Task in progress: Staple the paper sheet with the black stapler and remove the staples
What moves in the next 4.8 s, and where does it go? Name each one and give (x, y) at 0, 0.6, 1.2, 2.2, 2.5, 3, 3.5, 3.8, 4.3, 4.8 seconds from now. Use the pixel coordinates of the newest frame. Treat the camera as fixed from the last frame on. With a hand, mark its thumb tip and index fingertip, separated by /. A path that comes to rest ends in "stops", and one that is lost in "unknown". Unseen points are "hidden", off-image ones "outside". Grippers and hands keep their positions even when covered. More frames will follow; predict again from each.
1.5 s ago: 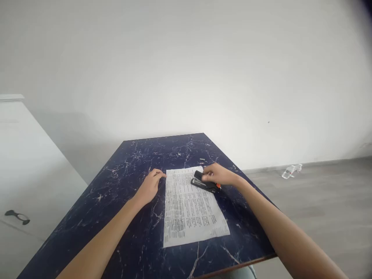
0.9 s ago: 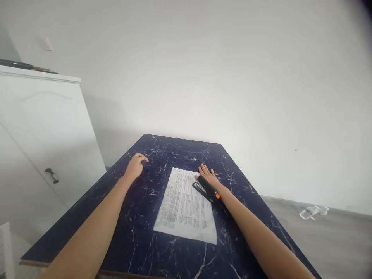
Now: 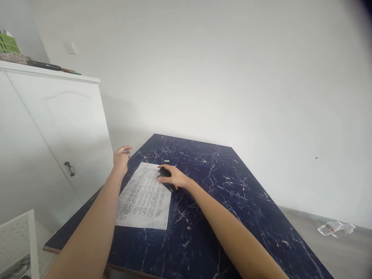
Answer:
black stapler: (167, 179) (208, 191) (208, 191) (208, 183) (204, 182) (205, 186) (212, 189) (212, 190) (203, 187) (203, 187)
printed paper sheet: (145, 195) (192, 212) (204, 212) stops
left hand: (128, 156)/(131, 151) (184, 177)/(189, 178) (199, 202)/(199, 181) (191, 167)/(194, 171) (193, 175)/(197, 177) (191, 173)/(194, 170) (214, 190)/(216, 190) (215, 192)/(217, 191) (170, 166)/(170, 161) (170, 169)/(172, 169)
right hand: (161, 176)/(157, 169) (209, 198)/(198, 187) (210, 193)/(205, 185) (215, 188)/(207, 181) (213, 195)/(202, 192) (208, 192)/(208, 184) (206, 195)/(205, 198) (208, 193)/(207, 197) (235, 180)/(233, 180) (234, 177)/(229, 173)

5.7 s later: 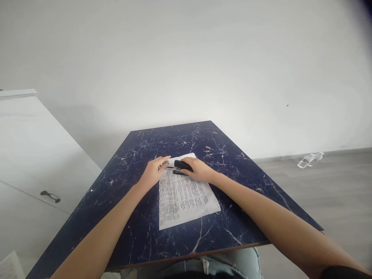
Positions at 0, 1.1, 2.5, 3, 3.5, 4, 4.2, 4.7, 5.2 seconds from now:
black stapler: (184, 167) (184, 167) (185, 168) (185, 170) (181, 174) (215, 179) (217, 179) (174, 178) (147, 180)
printed paper sheet: (185, 191) (185, 191) (185, 191) (185, 191) (185, 191) (218, 193) (219, 192) (173, 192) (143, 194)
left hand: (168, 164)/(171, 158) (172, 163)/(171, 162) (166, 171)/(170, 169) (173, 174)/(171, 171) (173, 176)/(172, 170) (163, 160)/(166, 163) (156, 156)/(160, 160) (115, 148)/(121, 152) (106, 150)/(112, 154)
right hand: (181, 171)/(179, 164) (182, 170)/(180, 166) (183, 170)/(181, 165) (182, 172)/(179, 168) (177, 178)/(175, 172) (213, 175)/(209, 171) (206, 154)/(206, 149) (157, 164)/(164, 152) (138, 170)/(132, 167)

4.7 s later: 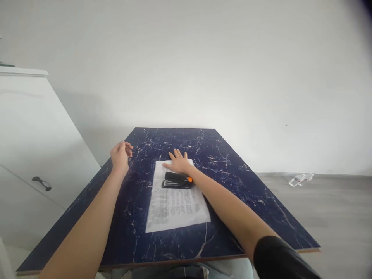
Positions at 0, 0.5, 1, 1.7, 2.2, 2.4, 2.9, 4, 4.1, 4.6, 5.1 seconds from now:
black stapler: (178, 181) (151, 179) (191, 180) (191, 177) (192, 177) (190, 178) (187, 169) (187, 175) stops
printed paper sheet: (176, 195) (147, 193) (191, 192) (197, 192) stops
strip of staples: (213, 155) (213, 155) (213, 155) (213, 155) (213, 155) (213, 155) (213, 155) (213, 155) (213, 155) (157, 152) (162, 161)
left hand: (125, 142)/(130, 147) (117, 144)/(121, 148) (169, 170)/(171, 171) (179, 192)/(178, 175) (179, 191)/(178, 175) (180, 186)/(179, 171) (175, 163)/(179, 164) (154, 152)/(154, 153) (150, 155)/(150, 154) (154, 154)/(158, 153) (161, 164)/(162, 164)
right hand: (163, 164)/(170, 153) (143, 167)/(137, 164) (179, 170)/(172, 167) (196, 175)/(189, 174) (203, 173)/(193, 163) (195, 183)/(191, 178) (195, 176)/(184, 173) (219, 153)/(217, 155) (221, 155)/(220, 156) (209, 161)/(205, 162) (201, 163)/(198, 164)

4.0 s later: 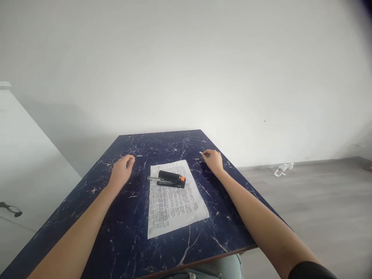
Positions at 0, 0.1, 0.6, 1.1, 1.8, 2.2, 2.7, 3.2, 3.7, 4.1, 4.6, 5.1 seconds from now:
black stapler: (171, 179) (171, 179) (171, 179) (171, 179) (171, 179) (171, 179) (171, 178) (173, 178) (170, 178) (194, 161) (191, 169) (182, 182)
printed paper sheet: (174, 198) (174, 198) (174, 198) (174, 198) (174, 198) (174, 198) (174, 198) (177, 197) (175, 200) (175, 193) (159, 199) (157, 195)
strip of staples: (139, 156) (139, 156) (141, 159) (146, 167) (154, 178) hidden hidden hidden hidden hidden hidden hidden
left hand: (136, 159)/(137, 160) (133, 162)/(134, 161) (139, 161)/(144, 159) (145, 171)/(146, 171) (157, 181)/(159, 179) (156, 180)/(159, 177) (156, 181)/(159, 179) (152, 189)/(156, 181) (158, 177)/(160, 169) (153, 175)/(152, 173) (146, 174)/(144, 167) (146, 170)/(142, 165)
right hand: (203, 154)/(202, 155) (206, 155)/(205, 156) (194, 162)/(191, 163) (185, 165)/(183, 167) (171, 184)/(176, 182) (171, 183)/(175, 182) (171, 183)/(175, 182) (174, 179)/(173, 178) (171, 180)/(169, 175) (194, 162)/(195, 161) (191, 172)/(189, 168) (184, 189)/(180, 184)

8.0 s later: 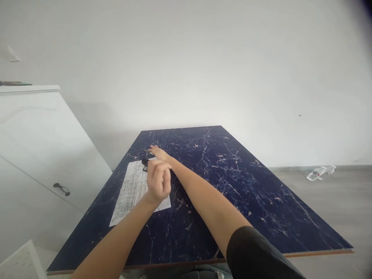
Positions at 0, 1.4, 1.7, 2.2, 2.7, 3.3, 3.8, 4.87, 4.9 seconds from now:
black stapler: (146, 164) (203, 168) (203, 167) (204, 172) (204, 172) (204, 169) (205, 174) (201, 174) (201, 174)
printed paper sheet: (138, 191) (198, 191) stops
strip of staples: (153, 152) (153, 152) (153, 152) (153, 152) (153, 152) (153, 152) (153, 152) (158, 159) (158, 160)
left hand: (167, 170)/(173, 168) (187, 169)/(188, 165) (181, 172)/(180, 164) (195, 181)/(191, 167) (188, 167)/(189, 166) (175, 158)/(173, 156) (203, 177)/(197, 167) (155, 162)/(158, 160) (155, 162)/(158, 161)
right hand: (147, 155)/(142, 154) (206, 168)/(207, 161) (205, 172)/(202, 167) (217, 170)/(204, 161) (208, 176)/(201, 169) (204, 174)/(205, 170) (208, 171)/(200, 169) (229, 155)/(226, 155) (229, 156)/(225, 155)

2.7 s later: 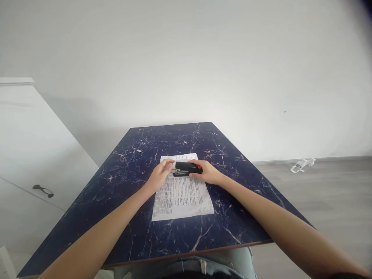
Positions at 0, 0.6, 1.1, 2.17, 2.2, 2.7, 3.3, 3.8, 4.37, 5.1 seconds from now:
strip of staples: (139, 150) (139, 150) (139, 150) (144, 157) (144, 158) (165, 159) (167, 170) hidden hidden hidden
left hand: (173, 164)/(175, 163) (157, 156)/(156, 154) (183, 173)/(179, 163) (141, 160)/(145, 158) (142, 160)/(145, 159) (163, 160)/(164, 164) (168, 173)/(172, 174) (167, 167)/(168, 164) (170, 170)/(172, 168) (166, 172)/(170, 175)
right hand: (193, 172)/(186, 165) (189, 170)/(189, 167) (190, 168)/(182, 166) (215, 151)/(212, 151) (214, 152)/(211, 151) (201, 159)/(196, 161) (201, 160)/(196, 162) (201, 162)/(194, 164) (201, 164)/(194, 167) (188, 171)/(185, 168)

